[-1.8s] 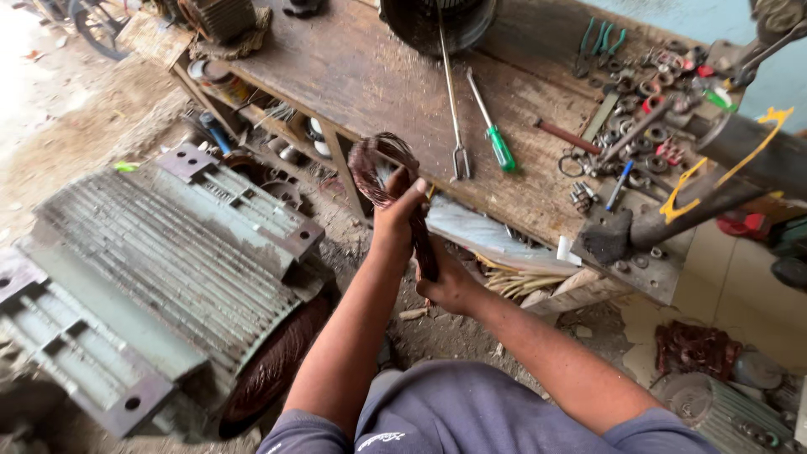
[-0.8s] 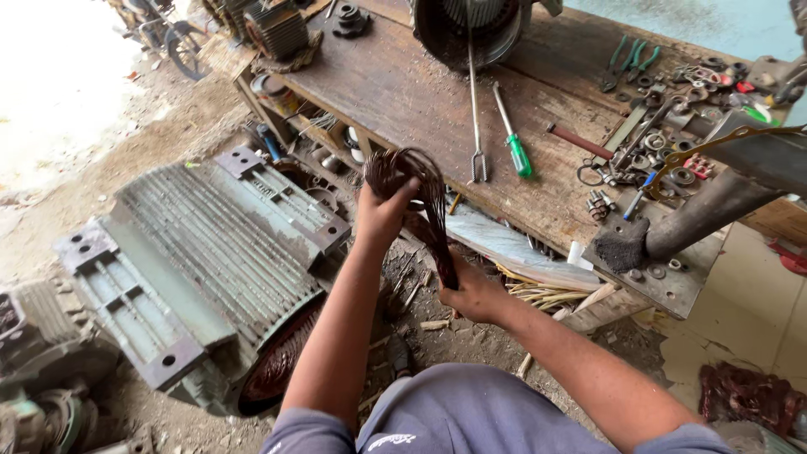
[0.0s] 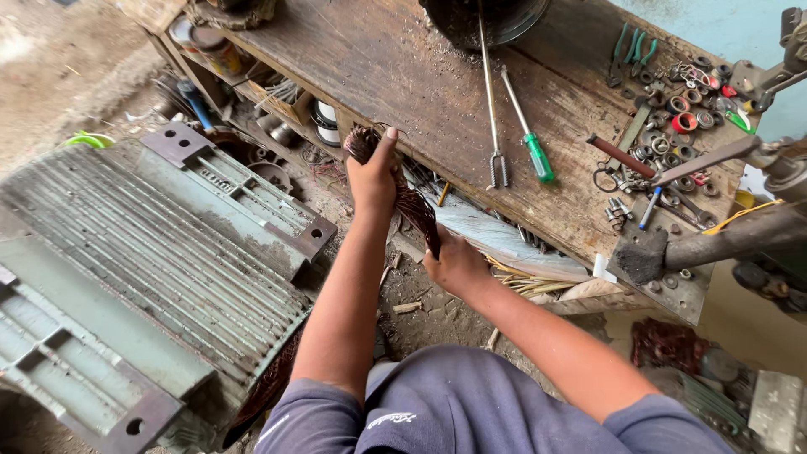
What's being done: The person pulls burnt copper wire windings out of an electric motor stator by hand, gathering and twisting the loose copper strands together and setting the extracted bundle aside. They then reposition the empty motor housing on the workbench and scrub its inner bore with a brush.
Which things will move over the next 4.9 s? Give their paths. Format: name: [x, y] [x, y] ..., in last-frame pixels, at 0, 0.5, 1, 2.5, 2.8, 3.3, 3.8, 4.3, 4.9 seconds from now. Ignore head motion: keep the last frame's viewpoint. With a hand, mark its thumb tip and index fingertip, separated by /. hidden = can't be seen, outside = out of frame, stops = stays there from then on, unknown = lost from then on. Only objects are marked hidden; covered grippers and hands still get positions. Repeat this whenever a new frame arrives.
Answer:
bundle of burnt copper wire: [403, 192] [415, 200] [443, 167] [468, 239] [444, 258] [432, 199] [483, 238] [441, 220] [410, 229]
left hand: [391, 133]/[385, 148] [329, 138]/[399, 88] [418, 106]/[418, 108] [457, 199]/[512, 205] [473, 246]/[481, 246] [451, 198]/[454, 211] [495, 237]/[537, 154] [457, 152]/[451, 156] [374, 163]/[410, 162]
right hand: [430, 254]/[433, 245] [434, 278]/[433, 266] [435, 225]/[443, 223] [486, 313]/[481, 310] [474, 335]/[460, 323] [462, 264]/[459, 258] [504, 311]/[497, 296] [449, 283]/[464, 284] [408, 268]/[414, 269]

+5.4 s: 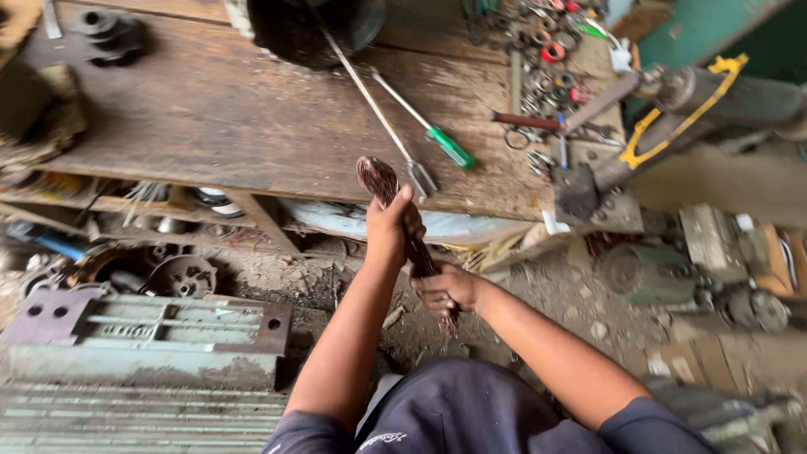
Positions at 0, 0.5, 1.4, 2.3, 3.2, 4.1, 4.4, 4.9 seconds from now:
bundle of burnt copper wire: [410, 240] [468, 236] [564, 380] hidden hidden hidden hidden hidden
long forked metal rod: [366, 95] [366, 95] [366, 95] [366, 95] [366, 95] [391, 59] [385, 72] [505, 280]
left hand: [408, 191]/[402, 202] [493, 186]/[480, 198] [487, 330]/[467, 325] [445, 277]/[488, 243] [349, 247]/[414, 224] [416, 235]/[410, 233] [403, 259]/[398, 257] [382, 254]/[389, 247]
right hand: [414, 282]/[417, 285] [466, 275]/[465, 276] [585, 445]/outside [498, 249]/[497, 236] [419, 242]/[415, 192] [430, 150]/[427, 147] [420, 172]/[423, 173] [545, 306]/[535, 289]

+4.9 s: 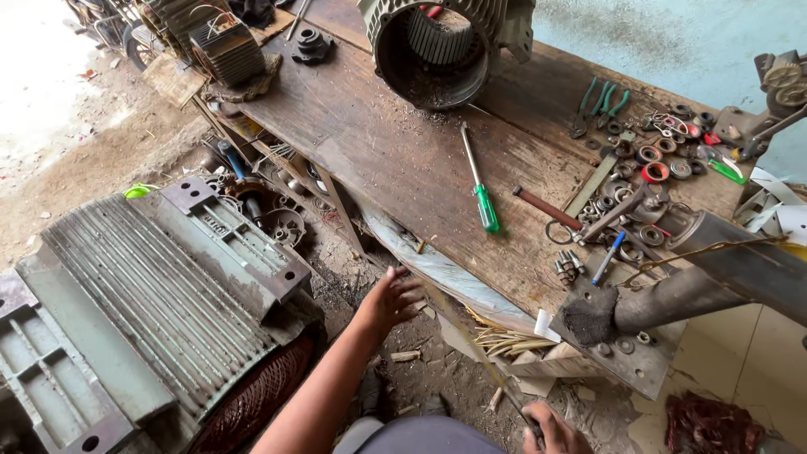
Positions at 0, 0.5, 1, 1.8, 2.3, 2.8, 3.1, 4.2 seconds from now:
long forked metal rod: [485, 366] [248, 353] outside outside outside outside outside outside
left hand: [391, 273]/[406, 275] [293, 344]/[306, 348] outside outside outside outside outside outside
right hand: [526, 429]/[524, 404] [336, 364]/[317, 321] outside outside outside outside outside outside

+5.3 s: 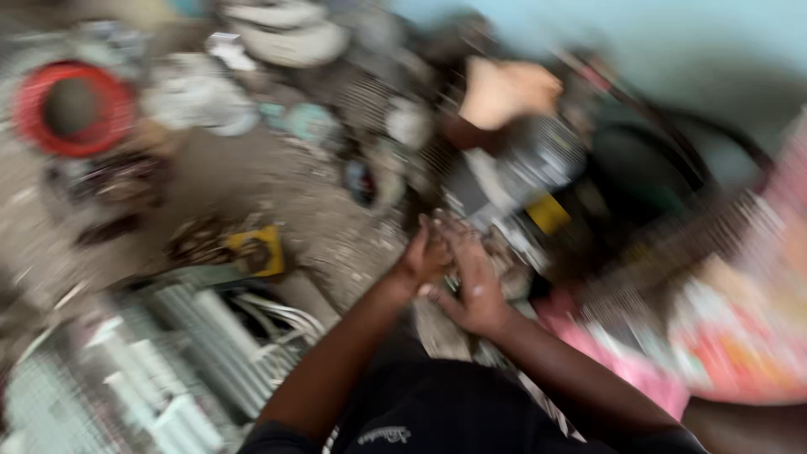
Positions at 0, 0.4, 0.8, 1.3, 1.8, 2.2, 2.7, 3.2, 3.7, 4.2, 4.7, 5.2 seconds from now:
left hand: [424, 214]/[473, 222] [115, 136]/[120, 71] [49, 82]/[101, 45] outside outside outside outside outside outside outside outside outside
right hand: [425, 291]/[446, 233] [186, 73]/[184, 96] [107, 79]/[109, 61] outside outside outside outside outside outside outside outside outside

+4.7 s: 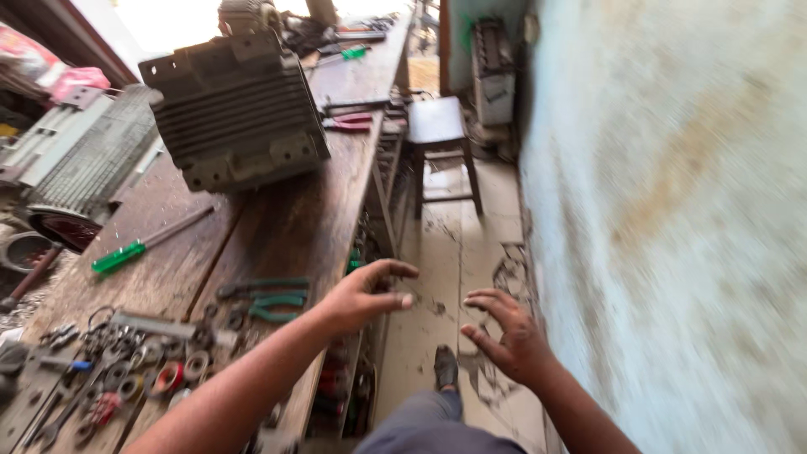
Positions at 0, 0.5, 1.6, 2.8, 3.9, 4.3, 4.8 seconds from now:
metal-handled hammer: [359, 105] [359, 105] [337, 85] [345, 56] stops
red-handled pliers: [348, 122] [348, 122] [333, 132] [354, 62] stops
black cloth rag: [306, 38] [306, 38] [306, 38] [281, 39] [305, 97] [304, 134] [359, 111]
left hand: [408, 302]/[412, 275] [419, 182]/[420, 179] [361, 142]/[342, 137] [379, 115]/[384, 116] [294, 154]/[256, 146] [281, 165]/[248, 161] [294, 158]/[244, 159]
right hand: [467, 330]/[470, 304] [431, 171]/[429, 156] [362, 103]/[349, 96] [288, 37]/[274, 27] [292, 87]/[279, 77] [309, 155]/[287, 143] [354, 107]/[340, 105]

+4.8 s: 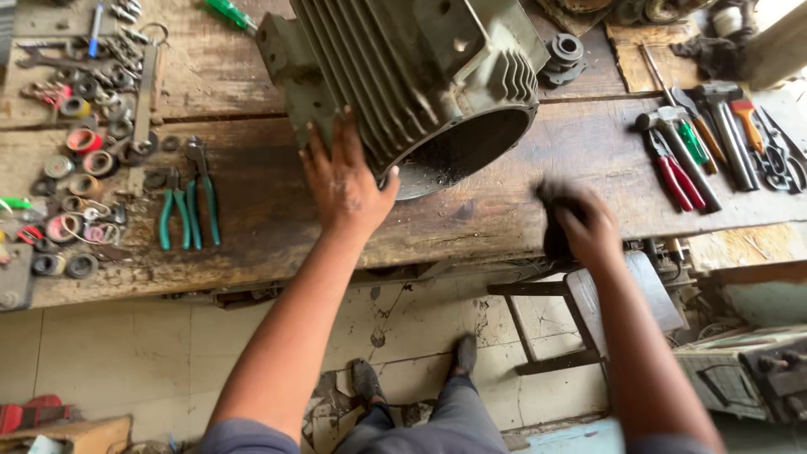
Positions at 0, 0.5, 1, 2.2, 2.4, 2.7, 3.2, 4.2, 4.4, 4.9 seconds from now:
finned grey-green motor housing: [410, 76] [410, 76] [410, 76] [410, 53] [415, 54] [422, 51] [413, 60] [414, 68] [403, 79] [380, 110]
black cloth rag: [560, 217] [440, 317] [450, 213] [606, 95] stops
left hand: [397, 172]/[342, 112] [398, 171]/[351, 106] [390, 167]/[342, 104] [343, 155]/[298, 107] [348, 152]/[293, 104] [355, 148]/[299, 98] [344, 183]/[294, 129] [284, 106]/[277, 119] [290, 145]/[268, 168] [299, 235]/[287, 255]
right hand: [557, 211]/[555, 188] [439, 328]/[424, 321] [457, 238]/[446, 215] [475, 122]/[512, 73] [483, 115]/[510, 83] [489, 111]/[516, 78] [487, 161]/[510, 134] [485, 94]/[503, 75] [490, 63]/[498, 44] [461, 63]/[451, 34]

